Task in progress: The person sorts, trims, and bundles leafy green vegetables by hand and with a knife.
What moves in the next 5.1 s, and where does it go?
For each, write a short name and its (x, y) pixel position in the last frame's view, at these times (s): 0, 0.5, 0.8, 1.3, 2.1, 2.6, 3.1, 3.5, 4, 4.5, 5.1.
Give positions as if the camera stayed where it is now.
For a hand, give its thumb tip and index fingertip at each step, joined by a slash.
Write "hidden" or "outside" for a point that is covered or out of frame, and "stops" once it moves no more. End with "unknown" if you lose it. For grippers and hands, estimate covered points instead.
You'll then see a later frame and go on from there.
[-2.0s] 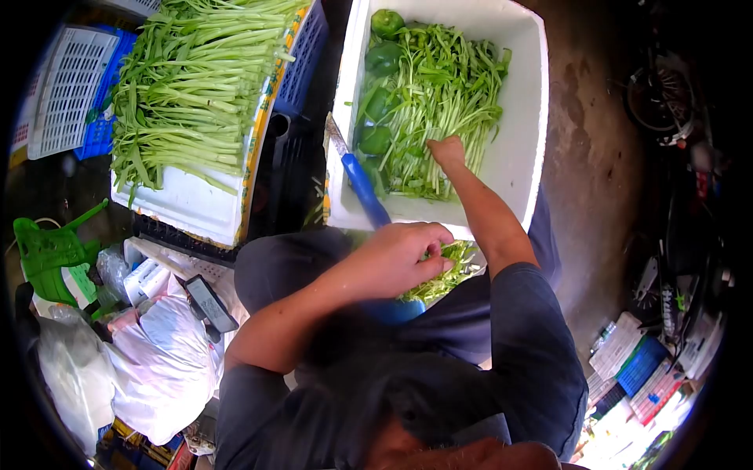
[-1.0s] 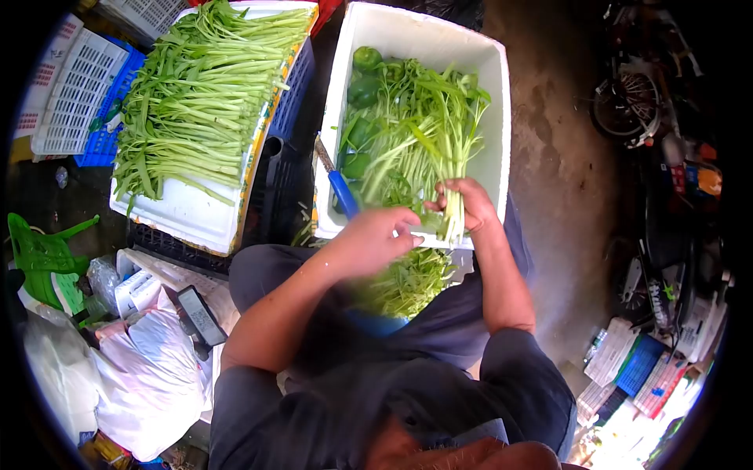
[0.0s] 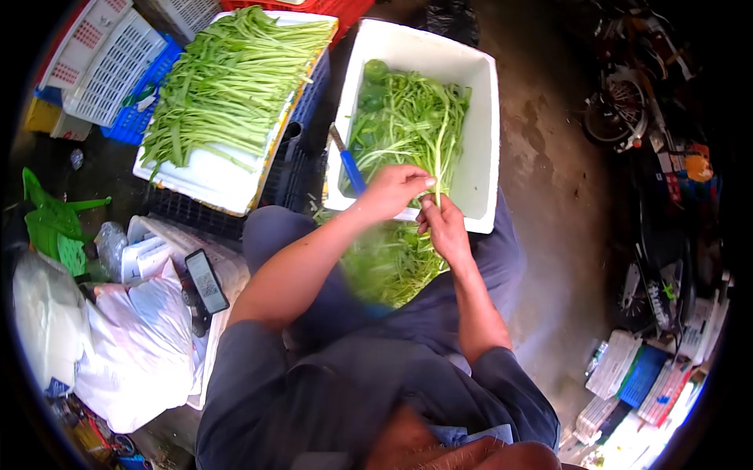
bunch of water spinach stalks: (439, 164) (410, 165) (373, 147) (374, 139) (384, 141) (404, 147) (413, 171) (406, 172) (408, 179) (390, 155) (391, 157)
left hand: (431, 183)/(427, 184) (412, 165)/(414, 171) (367, 125)/(381, 133) (386, 135)/(383, 146) (398, 145)/(396, 152) (414, 162)/(413, 165) (413, 164)/(413, 170) (415, 172)/(411, 179) (417, 175)/(423, 183) (394, 152)/(395, 153) (400, 156)/(397, 154)
right hand: (426, 202)/(421, 205) (395, 242)/(392, 236) (447, 209)/(445, 205) (450, 184)/(456, 185) (461, 213)/(471, 198) (440, 227)/(451, 217) (406, 239)/(419, 219) (392, 245)/(408, 224) (439, 193)/(435, 191) (408, 278)/(408, 282) (427, 242)/(431, 235)

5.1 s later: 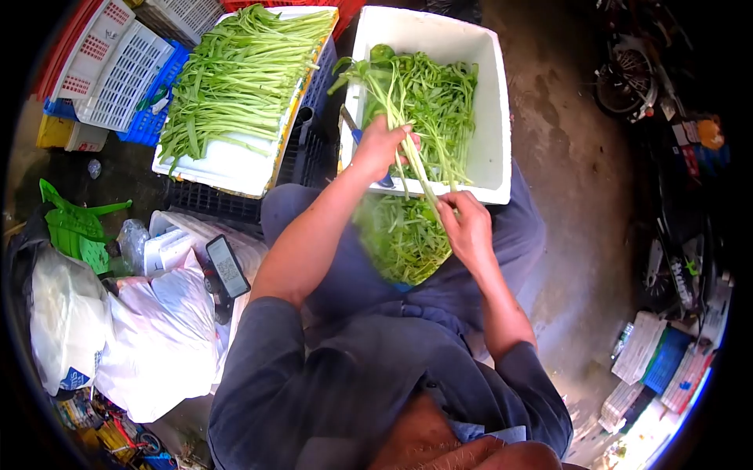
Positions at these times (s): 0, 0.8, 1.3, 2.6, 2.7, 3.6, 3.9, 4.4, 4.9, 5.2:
bunch of water spinach stalks: (398, 127) (391, 119) (390, 120) (377, 112) (373, 107) (361, 107) (361, 104) (383, 115) (402, 125) (410, 125)
left hand: (407, 127)/(404, 125) (395, 116)/(398, 113) (390, 109)/(400, 107) (382, 106)/(387, 105) (380, 100)/(383, 101) (370, 93)/(372, 94) (372, 95)/(374, 98) (400, 114)/(401, 115) (413, 128)/(417, 128) (420, 130)/(428, 133)
right hand: (439, 207)/(443, 200) (434, 179)/(431, 180) (414, 240)/(413, 234) (454, 141)/(463, 138) (494, 144)/(491, 131) (434, 165)/(451, 166) (446, 164)/(457, 164) (461, 171)/(459, 172) (406, 191)/(406, 191) (442, 161)/(438, 160)

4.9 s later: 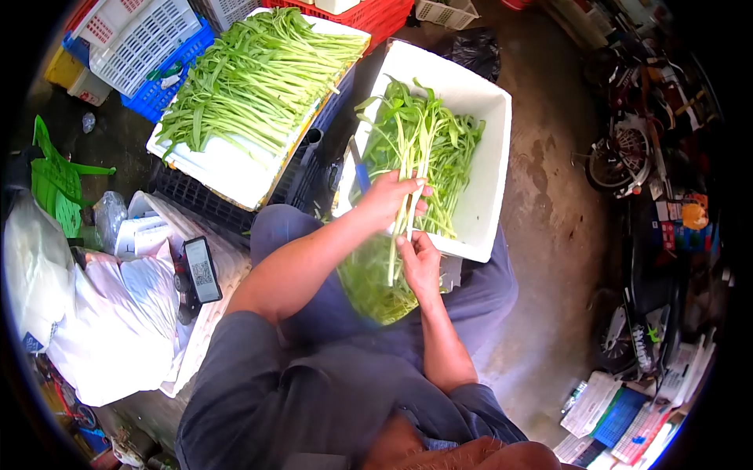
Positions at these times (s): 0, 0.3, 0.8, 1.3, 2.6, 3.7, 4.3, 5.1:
bunch of water spinach stalks: (411, 174) (419, 177) (425, 180) (430, 183) (427, 186) (434, 195) (417, 180) (374, 127)
left hand: (421, 180)/(423, 180) (428, 184)/(433, 187) (424, 184)/(439, 194) (427, 187)/(439, 201) (433, 188)/(438, 202) (433, 207)/(433, 214) (420, 181)/(426, 187) (385, 132)/(386, 135)
right hand: (401, 239)/(399, 238) (440, 217)/(436, 215) (446, 178)/(440, 172) (451, 185)/(444, 182) (459, 204)/(456, 206) (477, 210)/(488, 197) (501, 210)/(500, 208) (400, 175)/(398, 180)

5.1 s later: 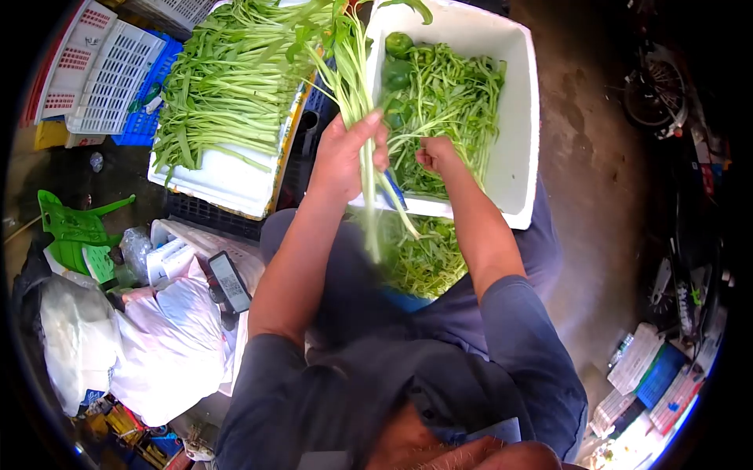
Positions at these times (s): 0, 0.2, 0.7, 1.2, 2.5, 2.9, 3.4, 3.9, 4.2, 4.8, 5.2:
bunch of water spinach stalks: (358, 112) (355, 103) (364, 105) (420, 153) (409, 162) (417, 171) (423, 175) (406, 151) (409, 157) (406, 159) (398, 145)
single stalk with yellowish leaves: hidden hidden (464, 112) (488, 172) (502, 243) (515, 237) (473, 208) (483, 225) (471, 219) hidden hidden
left hand: (373, 115)/(377, 117) (371, 109)/(375, 114) (390, 122)/(384, 120) (438, 170)/(436, 163) (426, 163)/(425, 159) (432, 179)/(440, 168) (436, 184)/(444, 174) (420, 158)/(424, 145) (422, 162)/(426, 150) (422, 158)/(427, 144) (416, 150)/(418, 135)
right hand: (418, 139)/(418, 144) (410, 130)/(410, 136) (449, 111)/(445, 112) (437, 203)/(432, 189) (449, 269)/(443, 266) (469, 259)/(467, 245) (433, 245)/(425, 239) (456, 258)/(448, 244) (447, 264)/(440, 250) (451, 237)/(450, 218) (421, 259)/(420, 250)

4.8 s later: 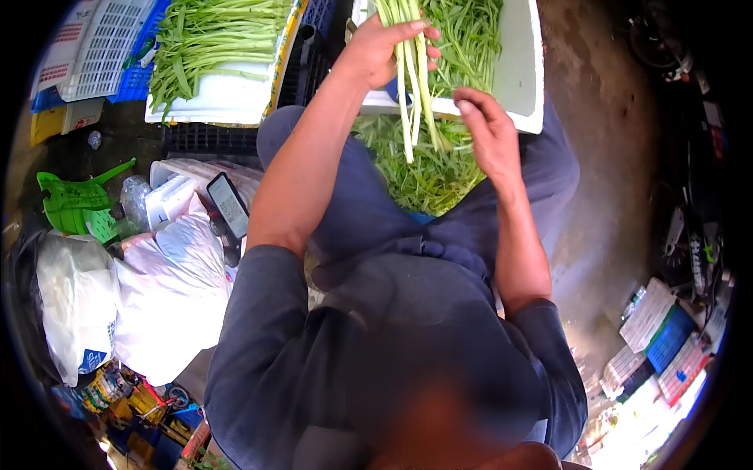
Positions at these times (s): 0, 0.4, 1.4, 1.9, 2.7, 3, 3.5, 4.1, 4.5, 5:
bunch of water spinach stalks: (404, 29) (395, 17) (389, 25) (394, 25) (396, 16) (368, 11) (360, 4) (364, 7) (383, 20) (429, 108)
left hand: (420, 24)/(424, 17) (413, 17)/(414, 10) (396, 11)/(402, 9) (401, 11)/(405, 8) (415, 18)/(414, 10) (379, 4)/(380, 2) outside outside (409, 19)/(405, 20) (458, 126)/(452, 116)
right hand: (460, 108)/(457, 94) (430, 142)/(429, 136) (461, 121)/(458, 102) (430, 146)/(423, 145) (430, 97)/(432, 104) (438, 148)/(437, 142) (475, 85)/(487, 85) (466, 94)/(466, 83) (493, 90)/(493, 77) (459, 169)/(464, 147)

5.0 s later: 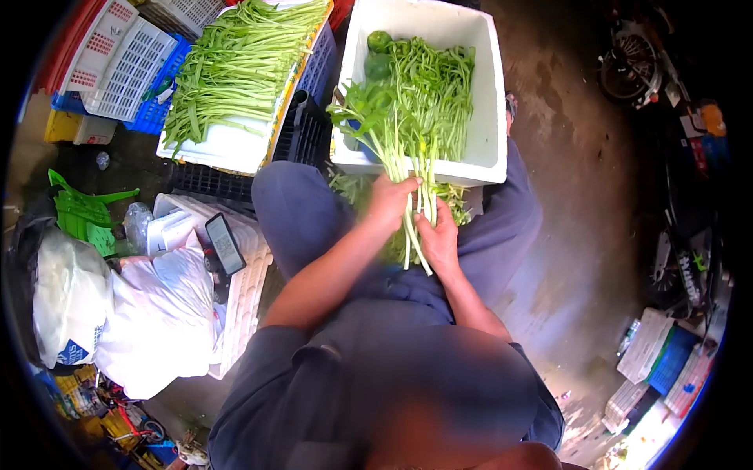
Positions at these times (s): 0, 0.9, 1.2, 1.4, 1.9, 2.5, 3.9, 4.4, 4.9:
bunch of water spinach stalks: (395, 164) (401, 176) (403, 177) (404, 177) (404, 176) (404, 175) (405, 174) (404, 172) (411, 166)
right hand: (421, 216)/(427, 197) (421, 221)/(426, 205) (420, 220)/(424, 206) (432, 214)/(434, 204) (424, 205)/(431, 185) (421, 208)/(426, 195) (440, 174)/(438, 179) (448, 220)/(451, 213) (434, 182)/(436, 176)

